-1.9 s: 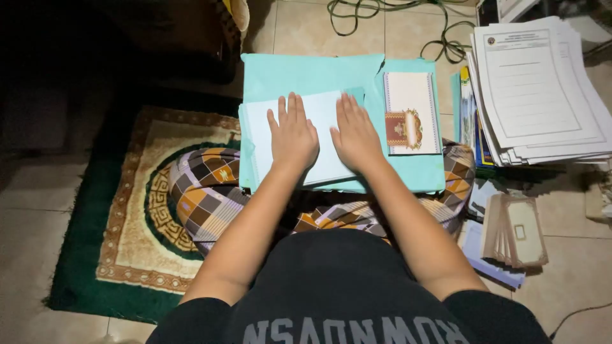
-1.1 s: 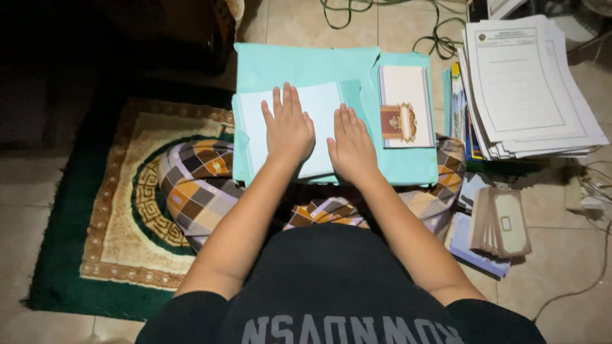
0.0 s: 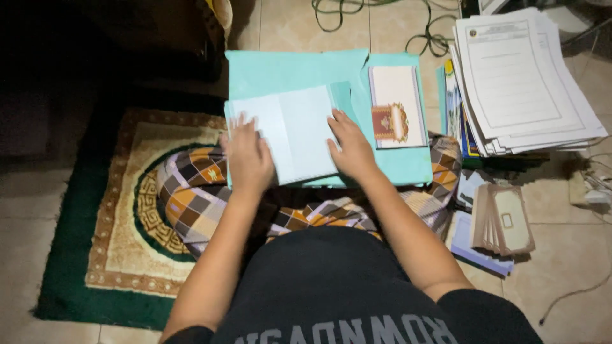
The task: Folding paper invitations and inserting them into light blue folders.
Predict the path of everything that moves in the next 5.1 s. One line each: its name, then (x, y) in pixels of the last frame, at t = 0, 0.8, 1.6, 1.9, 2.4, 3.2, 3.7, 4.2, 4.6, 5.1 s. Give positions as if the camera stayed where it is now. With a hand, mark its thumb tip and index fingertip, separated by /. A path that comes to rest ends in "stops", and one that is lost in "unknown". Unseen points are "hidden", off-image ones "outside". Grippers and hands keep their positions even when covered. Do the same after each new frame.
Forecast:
cream and maroon invitation card with pale blue inside: (398, 107) (392, 105) (290, 139) (290, 141) (286, 140) (292, 142) stops
left hand: (265, 138)/(255, 117) (248, 144)/(225, 127) (230, 141)/(227, 129) (250, 145)/(229, 132) (251, 142)/(226, 129) (295, 126)/(289, 108) (303, 133)/(286, 110) stops
right hand: (329, 142)/(330, 118) (400, 118)/(405, 113) (343, 136)/(349, 116) (338, 138)/(349, 119) (291, 163)/(306, 135) (315, 141)/(327, 115) (310, 121)/(319, 94) (318, 130)/(326, 103) (328, 159)/(334, 132) (317, 137)/(325, 110)

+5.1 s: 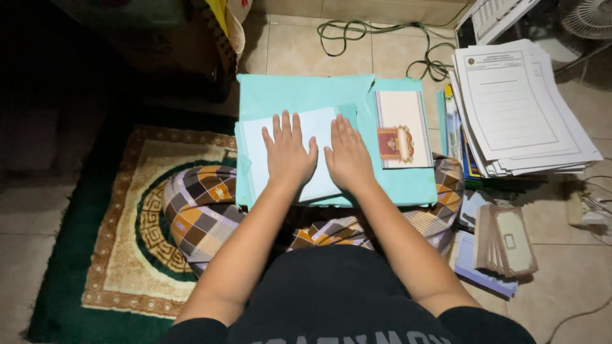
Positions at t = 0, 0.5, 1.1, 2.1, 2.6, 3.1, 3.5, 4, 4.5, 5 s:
cream and maroon invitation card with pale blue inside: (403, 129) (403, 129) (403, 129) (397, 118) (397, 87) (303, 149) stops
left hand: (313, 139)/(295, 118) (318, 146)/(311, 124) (315, 151)/(308, 128) (262, 149)/(239, 135) (256, 150)/(239, 137) (247, 141)/(242, 137) (263, 148)/(242, 138) (264, 149)/(239, 136) (266, 150)/(239, 138) (265, 147)/(249, 127)
right hand: (326, 148)/(335, 122) (328, 149)/(337, 121) (326, 149)/(335, 123) (400, 130)/(401, 135) (432, 107)/(425, 102) (361, 146)/(355, 146) (354, 147)/(349, 147) (282, 194)/(286, 164) (312, 167)/(327, 139) (316, 145)/(327, 119)

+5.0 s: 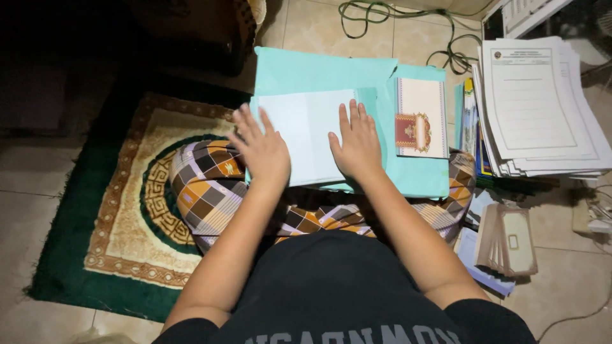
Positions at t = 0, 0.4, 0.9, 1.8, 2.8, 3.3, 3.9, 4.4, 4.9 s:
cream and maroon invitation card with pale blue inside: (421, 118) (421, 118) (421, 118) (421, 118) (421, 118) (421, 118) (420, 116) (435, 114) (324, 131)
left hand: (276, 132)/(261, 110) (311, 126)/(309, 103) (311, 127)/(310, 104) (311, 128)/(308, 106) (317, 110)/(305, 89) (320, 144)/(316, 118) (292, 148)/(285, 122) (288, 146)/(274, 122) (254, 132)/(252, 123)
right hand: (330, 134)/(342, 108) (338, 145)/(352, 119) (338, 133)/(351, 108) (342, 160)/(353, 133) (333, 116)/(349, 92) (333, 137)/(351, 110) (386, 140)/(408, 128) (442, 121)/(442, 115) (371, 143)/(381, 124)

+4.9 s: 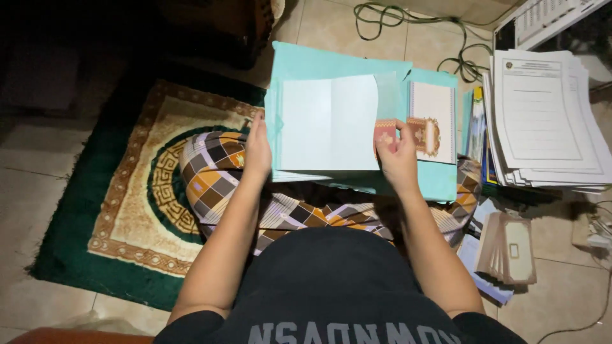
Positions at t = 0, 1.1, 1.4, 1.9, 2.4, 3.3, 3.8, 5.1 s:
left hand: (262, 121)/(260, 112) (287, 131)/(277, 109) (288, 131)/(276, 108) (296, 133)/(273, 109) (333, 126)/(327, 101) (333, 128)/(322, 102) (334, 127)/(325, 102) (341, 127)/(333, 102)
right hand: (377, 140)/(388, 122) (304, 169)/(317, 138) (349, 150)/(371, 130) (334, 131)/(349, 106) (354, 130)/(369, 108) unknown

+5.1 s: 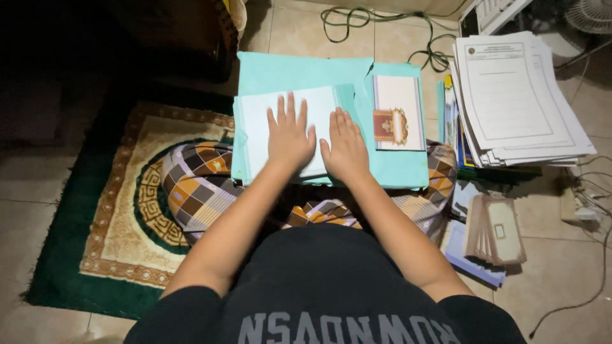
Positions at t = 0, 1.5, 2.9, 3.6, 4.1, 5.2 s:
cream and maroon invitation card with pale blue inside: (399, 113) (399, 113) (412, 108) (302, 126) (296, 131) (298, 132)
left hand: (313, 127)/(303, 103) (265, 140)/(253, 118) (264, 142)/(243, 119) (240, 126)/(238, 119) (260, 133)/(238, 118) (265, 135)/(238, 117)
right hand: (321, 140)/(333, 114) (377, 132)/(392, 125) (429, 109)/(430, 109) (354, 128)/(360, 112) (343, 133)/(354, 113) (325, 126)/(340, 102)

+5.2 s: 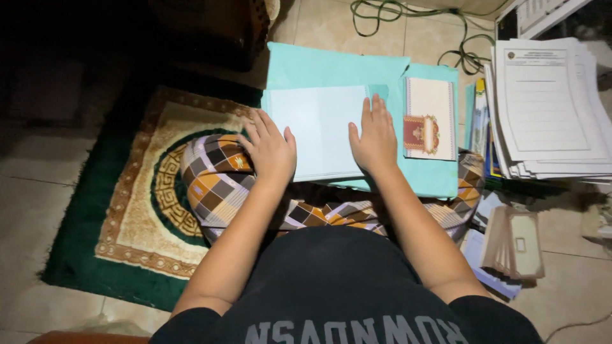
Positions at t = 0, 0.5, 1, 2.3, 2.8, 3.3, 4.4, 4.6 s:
left hand: (288, 130)/(261, 110) (328, 118)/(318, 93) (330, 119)/(317, 95) (338, 126)/(331, 102) (334, 105)/(322, 83) (333, 109)/(320, 84) (327, 110)/(327, 87) (326, 116)/(332, 96)
right hand: (350, 125)/(367, 101) (354, 144)/(363, 116) (350, 115)/(361, 91) (353, 103)/(365, 81) (348, 127)/(360, 100) (351, 112)/(364, 84) (422, 138)/(426, 133) (434, 129)/(430, 132)

